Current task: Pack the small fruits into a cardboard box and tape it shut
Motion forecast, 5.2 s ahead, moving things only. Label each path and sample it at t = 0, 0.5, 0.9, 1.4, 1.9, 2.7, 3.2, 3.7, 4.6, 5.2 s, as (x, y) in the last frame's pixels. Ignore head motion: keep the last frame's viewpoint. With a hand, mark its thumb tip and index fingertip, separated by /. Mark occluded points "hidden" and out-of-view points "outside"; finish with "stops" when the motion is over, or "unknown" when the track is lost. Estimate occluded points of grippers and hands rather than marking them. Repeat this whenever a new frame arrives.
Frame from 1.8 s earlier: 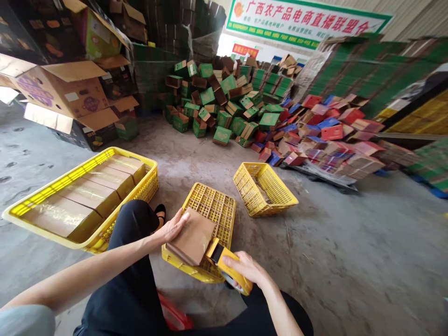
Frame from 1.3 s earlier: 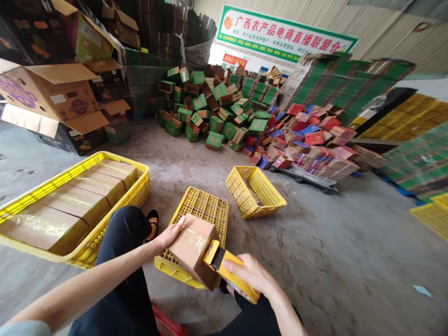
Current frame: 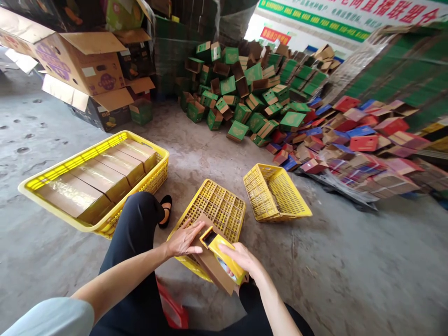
yellow tape dispenser: (223, 254) (225, 258) (231, 263) (230, 263) (234, 269) (234, 267) (242, 275) (239, 274) (250, 291) (258, 302)
left hand: (202, 252)/(206, 224) (201, 266)/(211, 232) (200, 266)/(212, 232) (207, 274)/(218, 239) (207, 272)/(218, 239) (208, 275)/(219, 241) (207, 279)/(219, 244) (211, 280)/(223, 247) (217, 296)/(232, 261) (219, 302)/(236, 267)
right hand: (219, 244)/(222, 258) (221, 246)/(223, 259) (225, 252)/(227, 265) (226, 253)/(229, 264) (232, 257)/(233, 270) (230, 256)/(231, 270) (238, 267)/(241, 277) (234, 267)/(237, 276) (245, 280)/(247, 290) (252, 290)/(255, 299)

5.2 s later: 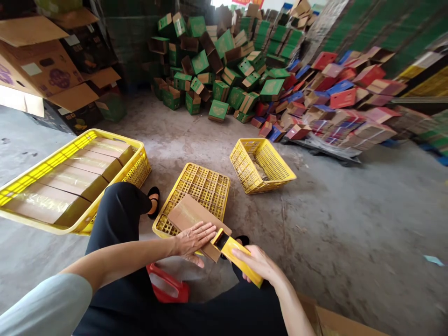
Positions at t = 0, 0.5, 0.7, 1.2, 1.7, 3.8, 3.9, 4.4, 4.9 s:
small brown cardboard box: (199, 226) (200, 228) (198, 227) (200, 228) (200, 230) (204, 240) (201, 232) (188, 223) (192, 224)
yellow tape dispenser: (237, 257) (241, 263) (246, 266) (247, 268) (255, 278) (241, 253) (230, 243) (213, 228) (227, 245)
left hand: (204, 266)/(217, 233) (208, 271)/(221, 236) (208, 270)/(221, 237) (214, 279)/(226, 242) (213, 281)/(227, 246) (183, 207)/(186, 217) (183, 204)/(185, 209) (178, 230)/(197, 202) (177, 234)/(195, 210)
right hand: (230, 248)/(236, 256) (236, 253)/(241, 263) (241, 258)/(246, 267) (242, 261)/(246, 270) (251, 270)/(254, 279) (230, 240)/(246, 256) (221, 231)/(233, 247) (206, 219)/(215, 233) (220, 234)/(228, 247)

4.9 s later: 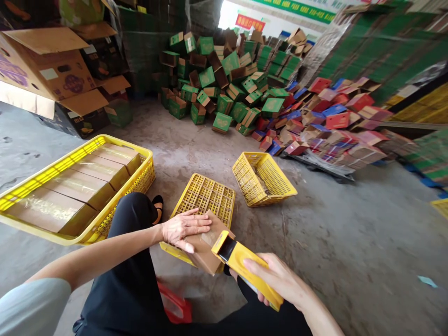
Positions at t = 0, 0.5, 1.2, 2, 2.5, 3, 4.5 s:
small brown cardboard box: (208, 243) (209, 244) (210, 245) (213, 244) (215, 246) (214, 243) (202, 235)
yellow tape dispenser: (247, 269) (249, 271) (254, 277) (264, 285) (262, 286) (265, 291) (236, 268)
left hand: (192, 253)/(210, 228) (195, 266)/(218, 240) (193, 270)/(218, 245) (195, 275)/(223, 253) (209, 285)/(234, 261) (209, 278)/(233, 260) (193, 256)/(207, 245)
right hand: (242, 257)/(246, 270) (242, 258)/(248, 271) (251, 268)/(254, 278) (265, 279)/(262, 285) (262, 280)/(259, 284) (267, 286)/(262, 290) (243, 269)/(235, 271)

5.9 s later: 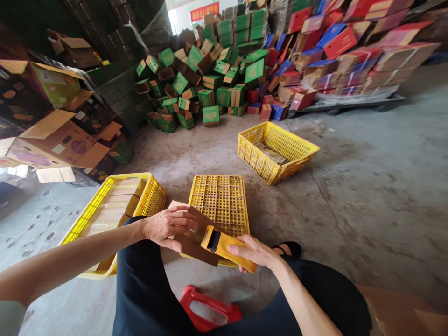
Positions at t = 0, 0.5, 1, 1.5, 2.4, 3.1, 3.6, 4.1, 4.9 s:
small brown cardboard box: (196, 232) (196, 231) (197, 229) (204, 231) (215, 234) (218, 237) (220, 236) (221, 239) (225, 238)
yellow tape dispenser: (229, 248) (225, 244) (223, 238) (209, 236) (242, 241) (233, 235) (238, 234) (246, 244) (253, 249)
left hand: (183, 250)/(195, 237) (181, 248)/(195, 232) (181, 213)/(192, 200) unknown
right hand: (228, 246)/(228, 253) (224, 242)/(225, 248) (221, 233)/(223, 242) (206, 233)/(210, 239) (237, 234)/(241, 242) (224, 228)/(233, 237) (227, 228)/(236, 237) (237, 235)/(245, 245) unknown

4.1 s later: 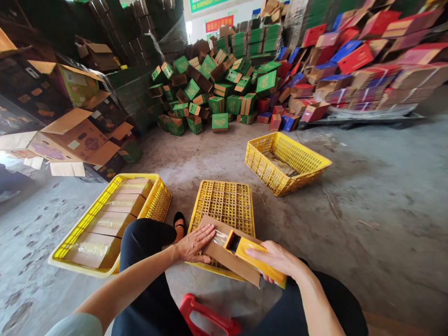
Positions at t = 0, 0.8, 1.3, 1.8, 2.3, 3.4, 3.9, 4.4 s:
small brown cardboard box: (227, 249) (230, 248) (230, 249) (215, 246) stops
yellow tape dispenser: (255, 258) (262, 264) (267, 268) (257, 262) (248, 256) (270, 273) (277, 278) (285, 283)
left hand: (209, 264)/(215, 232) (219, 270)/(230, 237) (219, 269)/(231, 239) (205, 274)/(216, 240) (211, 274)/(223, 241) (218, 274)/(229, 246) (225, 287)/(239, 252) (225, 279)/(238, 252)

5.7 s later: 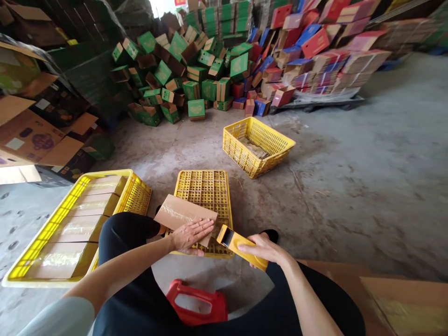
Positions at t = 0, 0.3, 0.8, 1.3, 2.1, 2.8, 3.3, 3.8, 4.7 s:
small brown cardboard box: (186, 220) (186, 220) (186, 221) (185, 222) (185, 221) (193, 223) (194, 222) (196, 237) (174, 231)
yellow tape dispenser: (242, 247) (237, 246) (236, 249) (241, 249) (250, 252) (238, 246) (237, 244) (248, 258) (207, 233)
right hand: (239, 246)/(244, 251) (233, 245)/(239, 254) (231, 244)/(235, 253) (234, 242)/(242, 255) (243, 246)/(251, 258) (227, 238)/(238, 251) (223, 234)/(234, 248) (236, 245)/(249, 253) (195, 217)/(210, 240)

